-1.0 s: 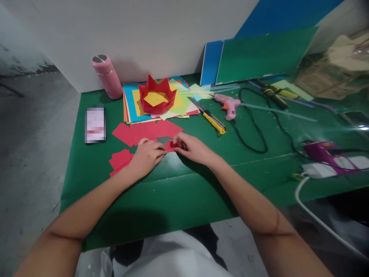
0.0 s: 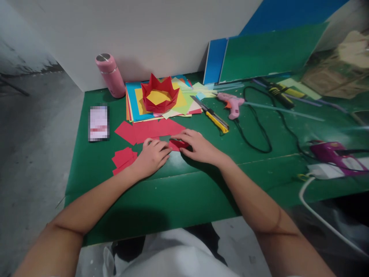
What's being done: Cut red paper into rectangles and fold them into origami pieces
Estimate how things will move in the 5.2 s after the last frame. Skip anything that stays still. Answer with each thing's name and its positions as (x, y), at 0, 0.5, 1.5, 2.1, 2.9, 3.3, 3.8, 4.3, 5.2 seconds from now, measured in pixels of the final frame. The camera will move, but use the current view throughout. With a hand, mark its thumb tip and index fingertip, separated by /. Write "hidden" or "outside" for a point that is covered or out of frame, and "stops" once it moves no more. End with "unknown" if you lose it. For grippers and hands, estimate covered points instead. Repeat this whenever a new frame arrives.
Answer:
small folded red paper piece: (177, 145) (179, 145) (179, 151) stops
right hand: (181, 148)/(171, 140) (180, 148)/(172, 142) (178, 147)/(177, 151) stops

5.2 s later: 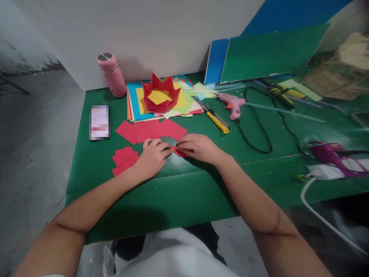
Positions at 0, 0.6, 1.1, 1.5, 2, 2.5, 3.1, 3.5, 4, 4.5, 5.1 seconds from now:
left hand: (165, 154)/(173, 152) (170, 155)/(174, 148) (169, 155)/(174, 149) (171, 158)/(175, 149) (171, 159)/(174, 150) (172, 158)/(173, 148) (172, 157)/(173, 149) (171, 156)/(173, 150) stops
right hand: (179, 149)/(177, 151) (185, 146)/(184, 150) (184, 145)/(176, 147) (182, 145)/(175, 148) (181, 145)/(171, 148) (179, 149)/(180, 148) (178, 148)/(177, 148) (178, 148)/(177, 150) (179, 149)/(178, 152) stops

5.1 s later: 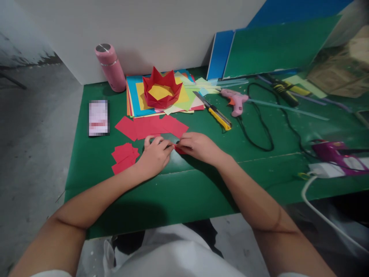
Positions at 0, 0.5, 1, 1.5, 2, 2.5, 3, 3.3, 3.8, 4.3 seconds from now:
left hand: (170, 151)/(175, 147) (170, 150)/(176, 146) (170, 151)/(173, 147) (170, 151)/(173, 147) (170, 151)/(172, 149) (165, 150)/(168, 152) (171, 150)/(168, 151) stops
right hand: (178, 146)/(179, 151) (182, 146)/(177, 149) (182, 146)/(179, 148) (189, 146)/(182, 149) (183, 153)/(182, 148) (183, 151)/(182, 146) (176, 155)/(174, 152) (177, 152)/(176, 152) (175, 148)/(176, 150) (175, 147)/(175, 148)

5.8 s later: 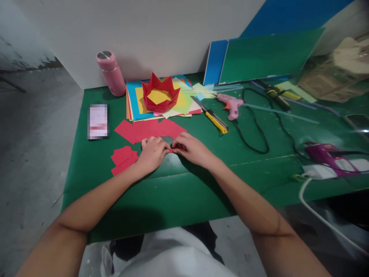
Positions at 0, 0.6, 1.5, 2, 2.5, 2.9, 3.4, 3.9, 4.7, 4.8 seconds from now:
small folded red paper piece: (173, 151) (175, 151) (177, 150) (177, 150) (177, 150) (176, 151) (177, 151) (179, 150) (175, 148) (179, 143)
left hand: (168, 148)/(168, 150) (170, 150)/(170, 152) (170, 155)/(170, 153) (171, 157)/(171, 154) (171, 157)/(172, 155) (171, 159)/(173, 155) (172, 162)/(174, 157) (173, 159)/(173, 157) (170, 150)/(173, 149) (171, 149)/(171, 146)
right hand: (173, 150)/(173, 149) (179, 148)/(174, 150) (183, 150)/(173, 146) (178, 152)/(176, 151) (178, 152)/(176, 152) (178, 152)/(176, 153) (179, 150)/(177, 154) (184, 146)/(182, 151) (178, 147)/(175, 146) (176, 148)/(172, 138)

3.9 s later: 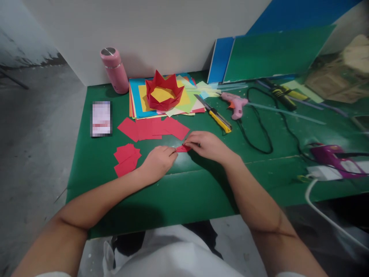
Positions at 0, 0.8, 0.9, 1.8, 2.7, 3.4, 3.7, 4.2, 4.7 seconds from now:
small folded red paper piece: (182, 148) (178, 147) (182, 142) (183, 139) (184, 141) (190, 118) stops
red paper rectangle: (178, 127) (178, 127) (178, 127) (178, 127) (178, 127) (178, 127) (176, 128) (169, 129) (167, 138)
left hand: (175, 157)/(176, 155) (172, 149)/(175, 148) (173, 147)/(173, 145) (178, 148)/(165, 144) (174, 146)/(171, 143) (175, 159)/(181, 164) (175, 157)/(183, 155) (170, 140)/(163, 130) (167, 139)/(159, 122)
right hand: (186, 144)/(184, 149) (181, 145)/(177, 145) (179, 146)/(175, 136) (195, 127)/(189, 128) (186, 141)/(180, 142) (194, 125)/(189, 118) (179, 140)/(177, 131) (185, 134)/(183, 135) (181, 143)/(176, 138)

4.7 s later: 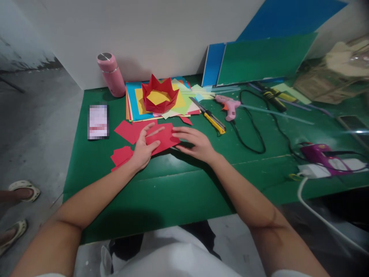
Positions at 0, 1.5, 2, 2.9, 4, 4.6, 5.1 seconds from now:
red paper rectangle: (163, 140) (172, 143) (172, 144) (172, 148) (171, 153) (170, 153) (168, 154)
left hand: (163, 141)/(156, 124) (170, 146)/(167, 141) (169, 146)/(163, 140) (169, 148)/(168, 147) (170, 151)/(170, 157) (169, 152)/(171, 155) (168, 154)/(170, 153)
right hand: (178, 145)/(172, 140) (172, 148)/(172, 145) (171, 147)/(173, 146) (175, 140)/(178, 142) (171, 141)/(176, 145) (171, 143)/(177, 143) (172, 150)/(173, 150)

